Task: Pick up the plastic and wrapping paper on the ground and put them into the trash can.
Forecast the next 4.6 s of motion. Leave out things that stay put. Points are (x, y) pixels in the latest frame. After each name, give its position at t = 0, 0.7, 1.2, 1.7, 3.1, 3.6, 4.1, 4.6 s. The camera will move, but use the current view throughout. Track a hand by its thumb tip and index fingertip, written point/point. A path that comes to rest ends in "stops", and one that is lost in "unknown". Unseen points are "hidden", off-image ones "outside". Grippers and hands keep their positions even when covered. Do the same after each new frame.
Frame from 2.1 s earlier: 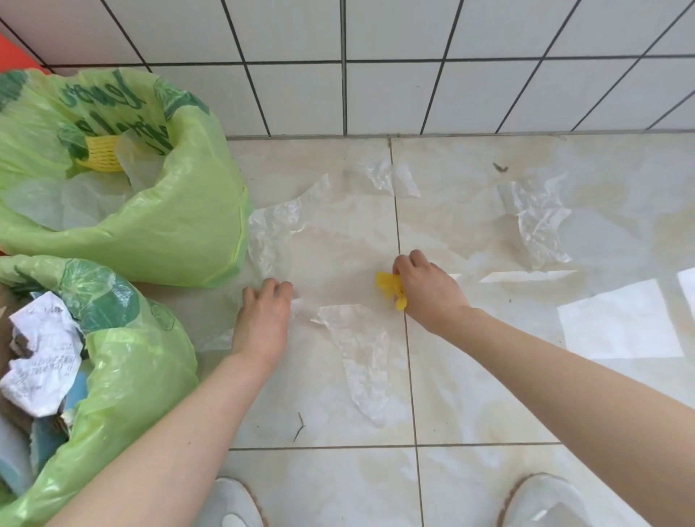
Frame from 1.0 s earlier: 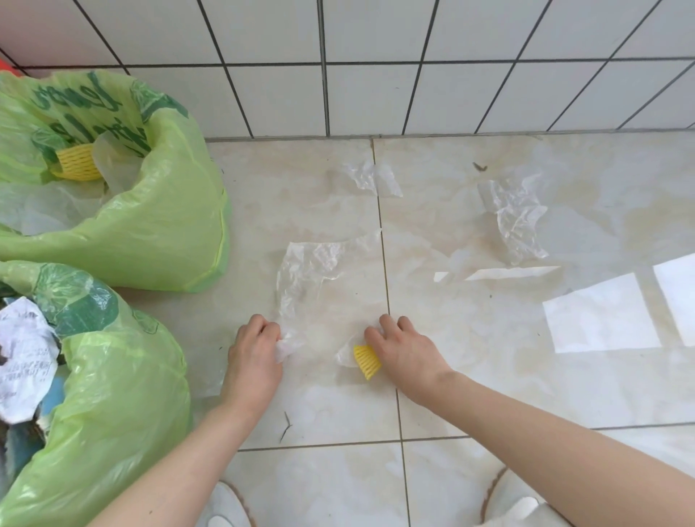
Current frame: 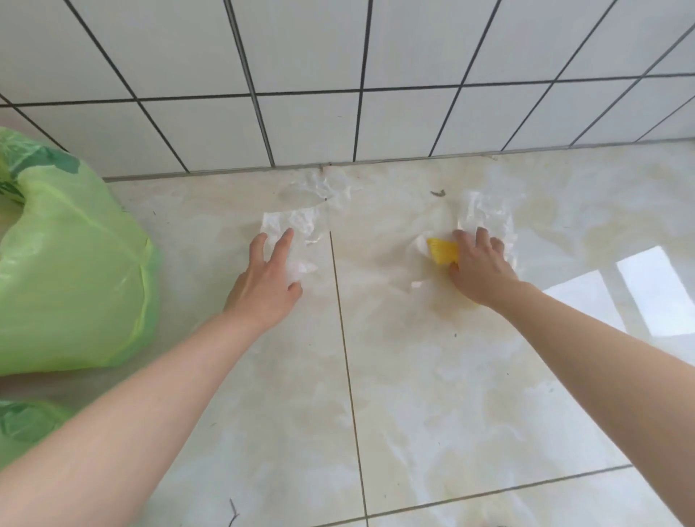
yellow foam net: (442, 251) (333, 211) (306, 203) (300, 209) outside outside outside outside
long clear plastic film: (293, 234) (301, 267) (286, 280) (262, 266) outside outside outside (9, 270)
tapered clear plastic wrapper: (424, 246) (333, 229) (302, 214) (305, 229) hidden hidden hidden hidden
crumpled clear plastic wrapper: (488, 221) (377, 171) (364, 182) (355, 192) hidden hidden hidden hidden
small clear plastic scrap: (329, 185) (329, 185) (308, 184) (326, 241) hidden hidden hidden hidden
left hand: (293, 281)/(287, 229) (291, 297)/(295, 275) (284, 302)/(285, 292) (263, 284)/(262, 275) outside outside outside (14, 282)/(12, 233)
right hand: (464, 266)/(461, 240) (366, 207)/(347, 186) (338, 209)/(322, 189) (340, 213)/(322, 205) outside outside outside (4, 252)/outside

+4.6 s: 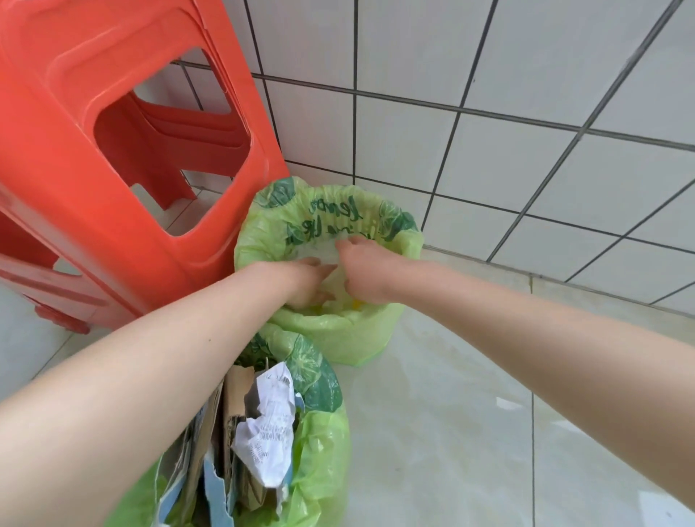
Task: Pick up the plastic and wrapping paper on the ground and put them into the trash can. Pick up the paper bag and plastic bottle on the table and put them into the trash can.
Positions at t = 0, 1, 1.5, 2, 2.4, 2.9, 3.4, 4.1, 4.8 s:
long clear plastic film: (335, 285) (315, 272) stops
left hand: (334, 294)/(333, 258) (150, 166)/(209, 169) unknown
right hand: (357, 279)/(342, 247) (322, 140)/(319, 132) unknown

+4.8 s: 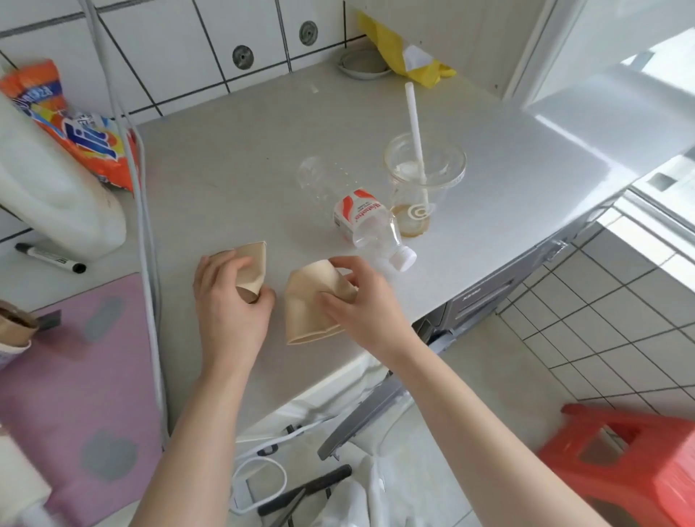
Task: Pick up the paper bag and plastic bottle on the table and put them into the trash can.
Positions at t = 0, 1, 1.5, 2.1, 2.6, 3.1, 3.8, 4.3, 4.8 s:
small crushed brown paper bag: (247, 271) outside outside outside outside outside hidden hidden hidden
wide crushed brown paper bag: (316, 302) outside outside outside outside outside stops
left hand: (260, 290)/(249, 262) outside outside outside outside outside outside outside (473, 462)/(478, 454)
right hand: (322, 293)/(328, 257) outside outside outside outside outside outside outside (576, 452)/(565, 411)

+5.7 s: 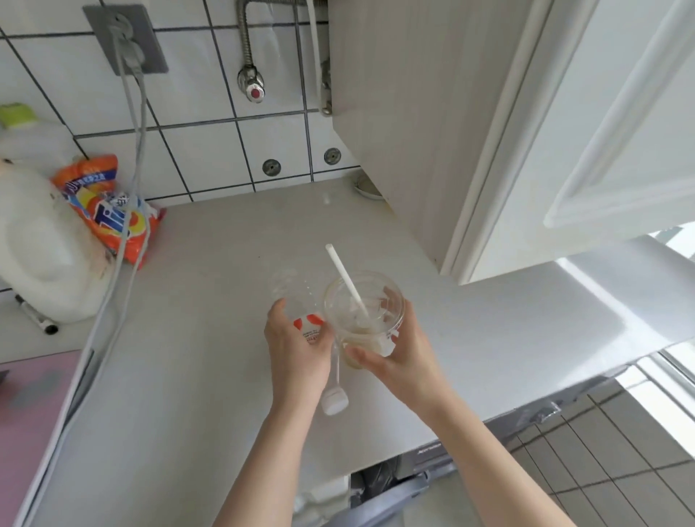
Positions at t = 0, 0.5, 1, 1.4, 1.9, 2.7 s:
clear plastic bottle with red label: (309, 331) (287, 379) outside outside hidden outside
clear plastic cup with straw: (364, 321) (382, 377) outside hidden hidden outside
left hand: (326, 322)/(282, 296) (308, 370)/(259, 328) outside outside unknown
right hand: (347, 348)/(382, 289) (351, 418)/(397, 344) outside unknown

